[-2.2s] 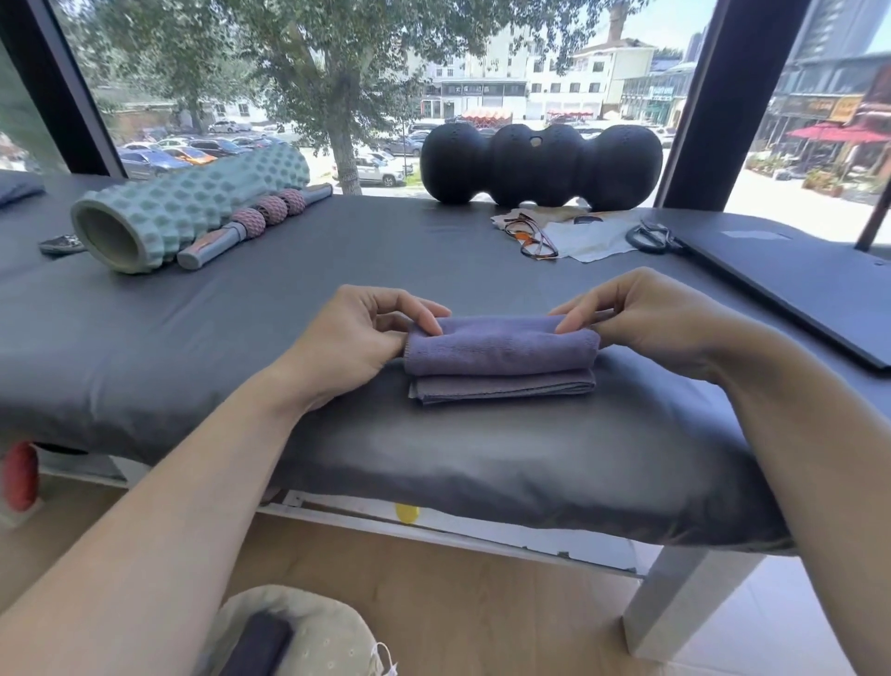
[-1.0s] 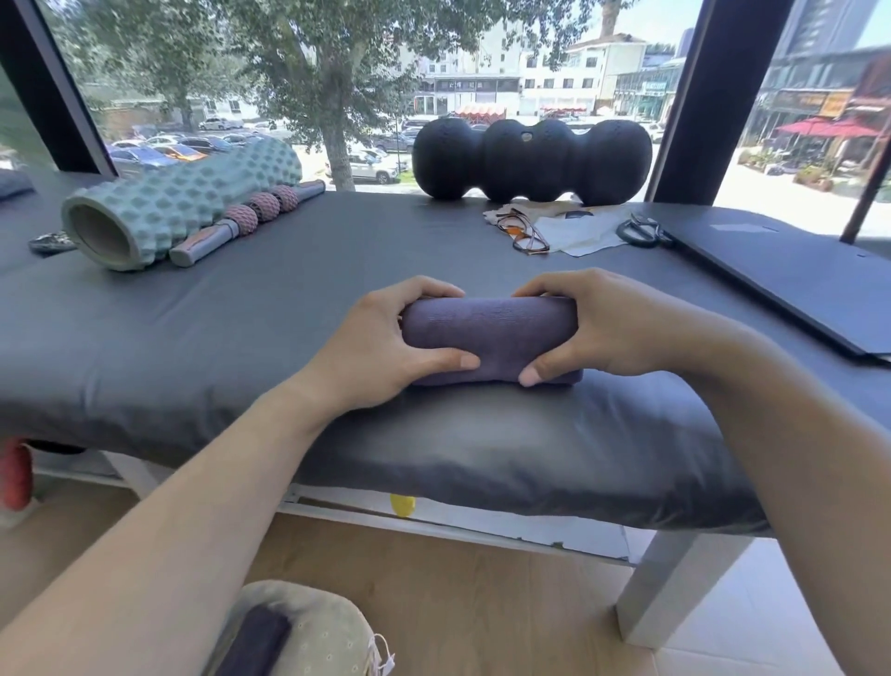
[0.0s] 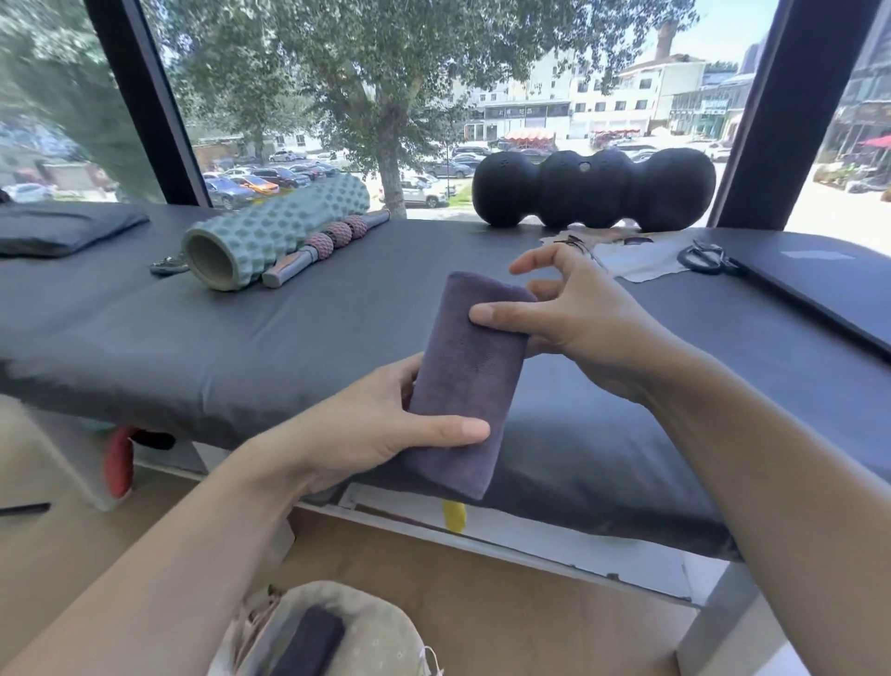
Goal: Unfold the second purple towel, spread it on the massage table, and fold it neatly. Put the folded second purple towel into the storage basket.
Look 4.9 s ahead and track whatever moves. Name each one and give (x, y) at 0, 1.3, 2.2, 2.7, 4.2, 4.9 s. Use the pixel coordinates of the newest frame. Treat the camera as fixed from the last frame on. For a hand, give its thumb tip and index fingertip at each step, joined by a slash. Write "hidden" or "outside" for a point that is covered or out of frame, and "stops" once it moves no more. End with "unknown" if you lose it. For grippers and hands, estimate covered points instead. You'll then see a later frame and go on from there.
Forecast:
purple towel: (469, 383) (238, 611) outside outside outside (341, 672)
left hand: (489, 429)/(484, 383) (214, 539)/(209, 547) (252, 636)/(247, 601) (242, 634)/(236, 602) (238, 632)/(232, 600) outside/(167, 650)
right hand: (477, 318)/(508, 272) (225, 613)/(239, 596) outside outside outside/(372, 669) outside/(220, 668)

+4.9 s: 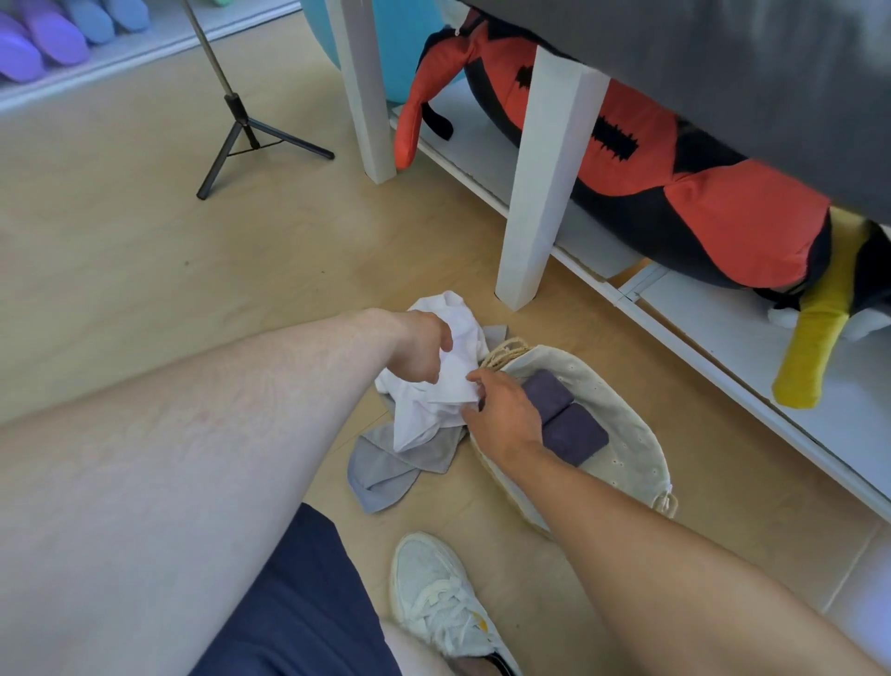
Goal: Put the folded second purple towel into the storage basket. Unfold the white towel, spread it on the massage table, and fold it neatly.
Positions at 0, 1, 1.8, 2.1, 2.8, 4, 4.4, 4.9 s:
white towel: (434, 390) hidden hidden hidden hidden hidden outside outside
left hand: (437, 370)/(447, 338) (734, 212)/(671, 293) outside outside outside outside outside outside
right hand: (467, 401)/(471, 375) (855, 92)/(811, 114) unknown

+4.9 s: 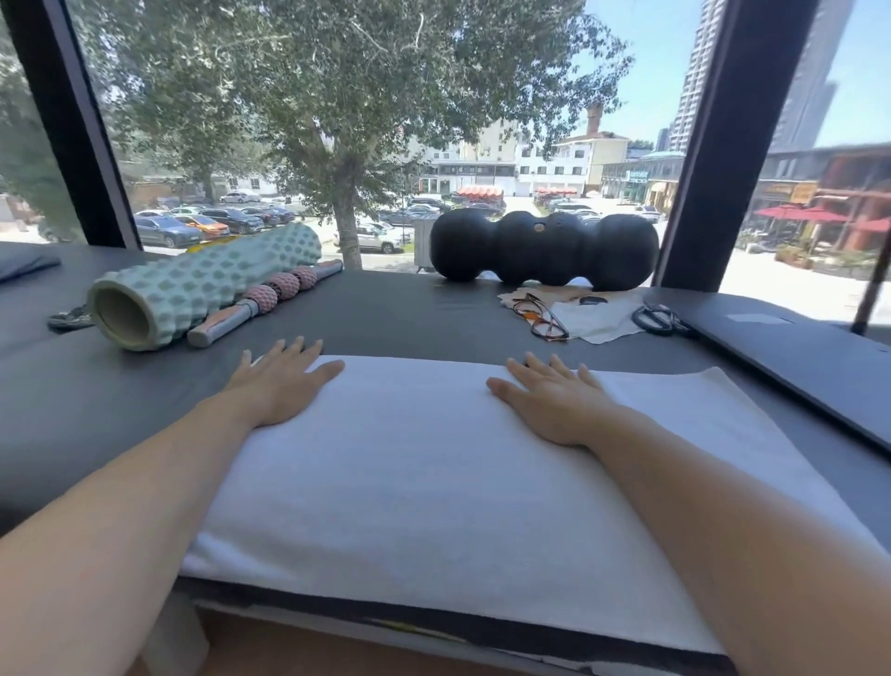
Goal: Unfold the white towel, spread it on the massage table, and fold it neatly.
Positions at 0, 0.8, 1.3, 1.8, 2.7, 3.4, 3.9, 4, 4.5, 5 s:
white towel: (480, 481) (497, 471) (468, 468) (486, 468) (555, 469) (416, 463) (417, 474) (419, 470) (430, 472) (430, 475)
left hand: (334, 361)/(317, 338) (368, 343)/(383, 303) outside (890, 561)/(890, 556) (484, 401)/(496, 486) (234, 439)/(246, 483) (224, 489)/(231, 516) (225, 483)/(228, 506) (243, 458)/(254, 465) (213, 497)/(219, 508)
right hand: (494, 379)/(507, 356) (671, 382)/(673, 362) (719, 391)/(708, 383) (741, 379)/(750, 391) (540, 254)/(541, 267) (366, 268)/(367, 285) (355, 346)/(377, 351) (359, 342)/(382, 347) (372, 319)/(381, 323) (372, 340)/(383, 346)

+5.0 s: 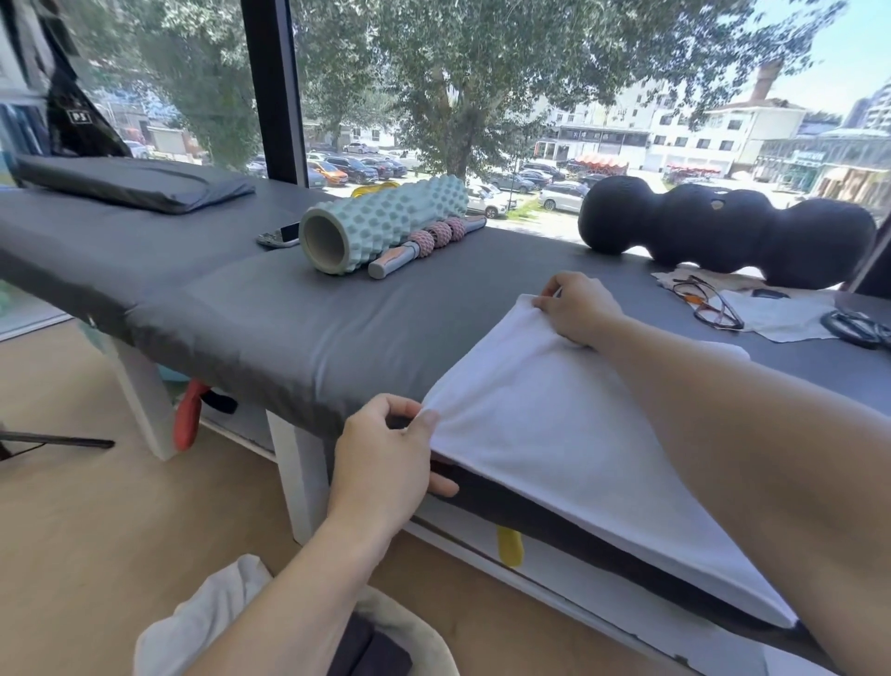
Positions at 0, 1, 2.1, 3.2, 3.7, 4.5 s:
white towel: (592, 432) (710, 522) (674, 457) (680, 457) (675, 446) (675, 448)
left hand: (425, 402)/(428, 411) (496, 358)/(493, 366) (562, 308)/(559, 301) (672, 400)/(613, 347) (648, 407)/(565, 337) (638, 365)/(587, 320)
right hand: (535, 297)/(544, 305) (787, 410)/(751, 415) (795, 356)/(792, 360) (749, 372)/(785, 372) (790, 357)/(814, 378) (816, 381)/(793, 363)

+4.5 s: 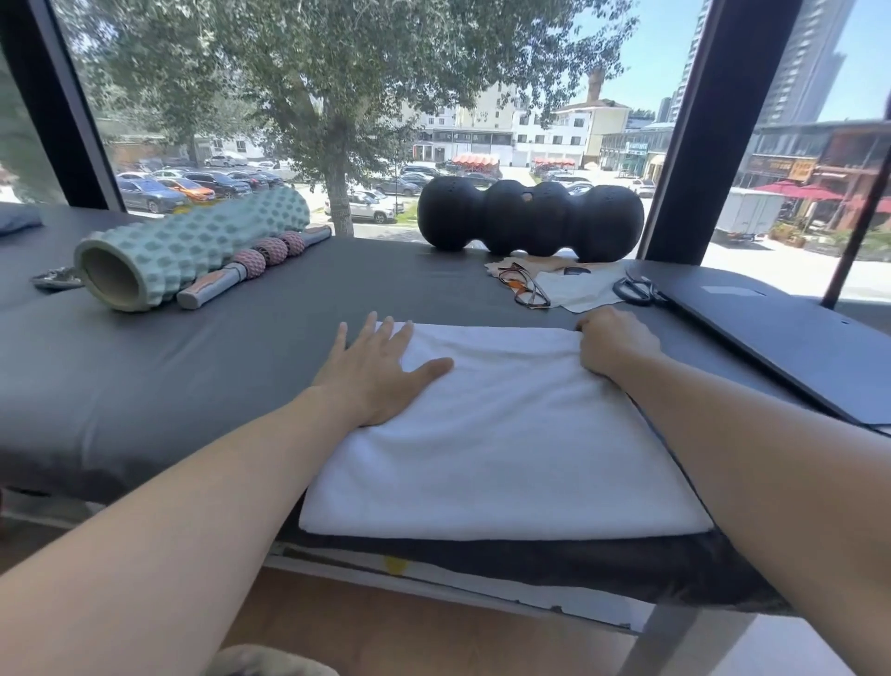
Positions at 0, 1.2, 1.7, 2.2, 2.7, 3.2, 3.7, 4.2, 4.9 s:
white towel: (501, 425) (490, 422) (508, 425) (495, 427) (498, 404) (534, 450) (518, 416) (512, 415) (509, 405)
left hand: (446, 357)/(409, 320) (434, 346)/(400, 327) (467, 452)/(458, 400) (441, 552)/(454, 455) (337, 447)/(368, 442) (377, 403)/(396, 419) (384, 365)/(375, 387) (387, 362)/(364, 364) (380, 353)/(373, 295)
right hand: (599, 343)/(586, 329) (536, 362)/(556, 335) (562, 361)/(568, 335) (512, 568)/(487, 435) (682, 456)/(654, 458) (690, 398)/(698, 431) (623, 360)/(637, 396) (598, 378)/(653, 402) (617, 363)/(653, 351)

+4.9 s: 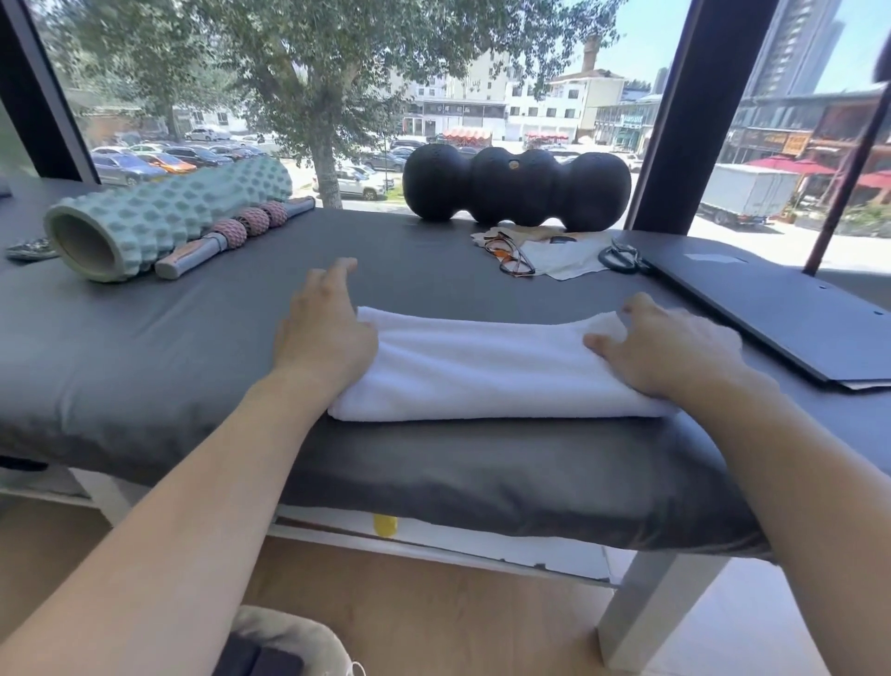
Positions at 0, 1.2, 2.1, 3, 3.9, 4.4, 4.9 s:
white towel: (490, 368) (506, 371) (506, 364) (542, 365) (454, 358) (459, 360) (479, 373)
left hand: (361, 317)/(353, 260) (437, 346)/(401, 309) (511, 371)/(473, 326) (523, 388)/(478, 333) (409, 295)/(424, 305) (399, 277)/(422, 247) (452, 336)/(444, 315)
right hand: (596, 325)/(633, 313) (584, 326)/(597, 325) (591, 315)/(633, 347) (608, 278)/(608, 231) (445, 343)/(437, 319) (447, 380)/(440, 335) (510, 370)/(515, 375)

